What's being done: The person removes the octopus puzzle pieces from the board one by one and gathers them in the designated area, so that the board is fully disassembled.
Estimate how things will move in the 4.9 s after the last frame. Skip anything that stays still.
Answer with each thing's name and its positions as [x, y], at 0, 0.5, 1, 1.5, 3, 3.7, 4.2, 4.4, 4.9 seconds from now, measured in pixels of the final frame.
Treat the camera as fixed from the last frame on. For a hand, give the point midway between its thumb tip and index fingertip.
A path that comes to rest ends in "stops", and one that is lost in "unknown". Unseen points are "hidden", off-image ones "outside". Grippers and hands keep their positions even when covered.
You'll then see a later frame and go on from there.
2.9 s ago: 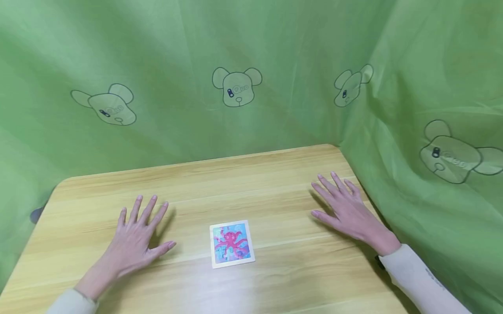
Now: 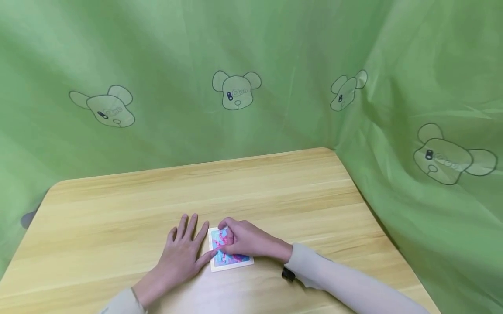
blue corner puzzle piece with red tentacle: [217, 235] [217, 235] [217, 235] [217, 235] [229, 227] [250, 218] [264, 217] [268, 218] [269, 218]
left hand: [224, 235] [225, 236] [225, 235] [226, 234] [227, 237] [232, 244] stops
right hand: [233, 238] [232, 238] [232, 238] [233, 235] [245, 223] [266, 215] [280, 212] stops

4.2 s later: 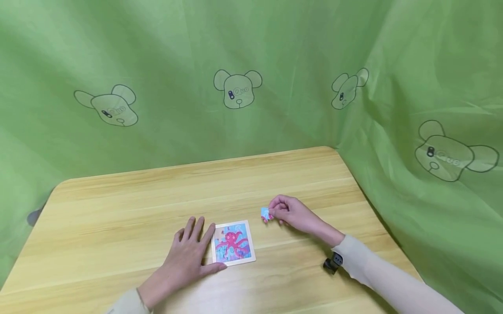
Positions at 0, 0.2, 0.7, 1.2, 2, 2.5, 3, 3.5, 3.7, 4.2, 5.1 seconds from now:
right hand: [281, 211] [284, 211] [285, 211] [285, 208] [282, 216] [282, 213] [266, 224] [241, 236] [237, 239] stops

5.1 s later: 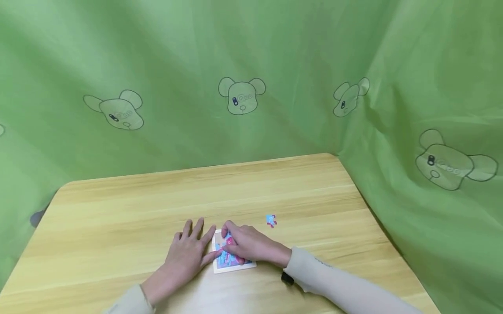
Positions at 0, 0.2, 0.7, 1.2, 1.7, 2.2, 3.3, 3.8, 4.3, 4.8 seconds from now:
blue puzzle piece with top of octopus head: [228, 235] [228, 235] [228, 235] [228, 235] [233, 234] [233, 234] [232, 235] [232, 232] [239, 227] [261, 212]
left hand: [232, 237] [231, 237] [231, 238] [232, 238] [231, 238] [231, 238] [232, 238] [231, 238] [237, 244] [239, 251]
right hand: [236, 241] [235, 240] [235, 241] [236, 238] [242, 236] [243, 236] [246, 235] [247, 234] [255, 227] [274, 213]

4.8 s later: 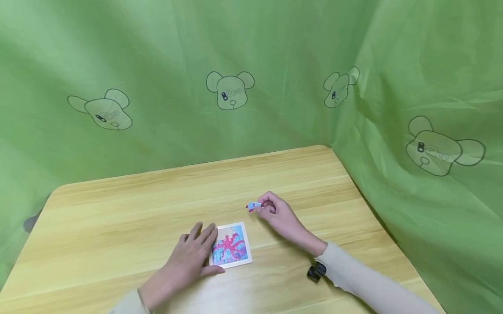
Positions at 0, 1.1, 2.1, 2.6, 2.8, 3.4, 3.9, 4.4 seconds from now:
blue puzzle piece with top of octopus head: [254, 207] [283, 206] [282, 211] stops
right hand: [268, 208] [297, 204] [296, 210] [295, 210] [295, 210] [295, 208] [295, 205] [270, 223]

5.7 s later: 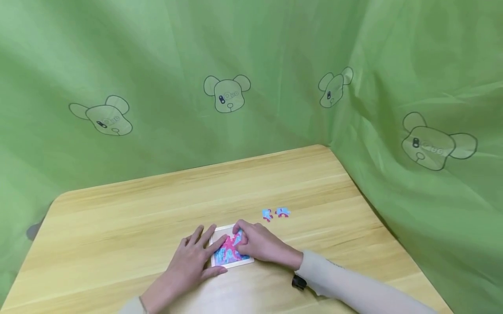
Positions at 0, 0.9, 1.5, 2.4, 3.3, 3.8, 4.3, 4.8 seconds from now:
blue corner puzzle piece with red curve: [237, 235] [238, 230] [240, 230] [246, 230] [269, 218] [282, 213] [297, 207] [301, 210]
right hand: [248, 241] [247, 232] [251, 231] [255, 232] [280, 219] [295, 210] [309, 203] [313, 205]

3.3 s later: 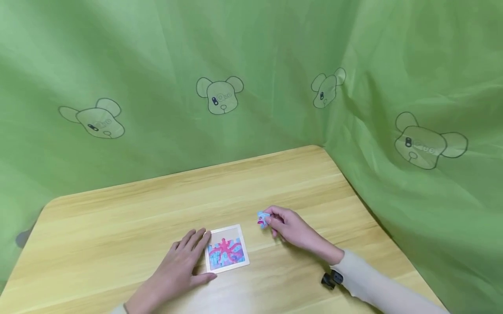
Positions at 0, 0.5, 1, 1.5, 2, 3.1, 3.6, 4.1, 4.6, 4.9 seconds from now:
blue corner puzzle piece with red curve: [263, 220] [277, 214] [291, 208] [296, 211] stops
right hand: [275, 220] [290, 211] [304, 204] [308, 206] [307, 207] [308, 205] [299, 207] [275, 217] [249, 234] [236, 241]

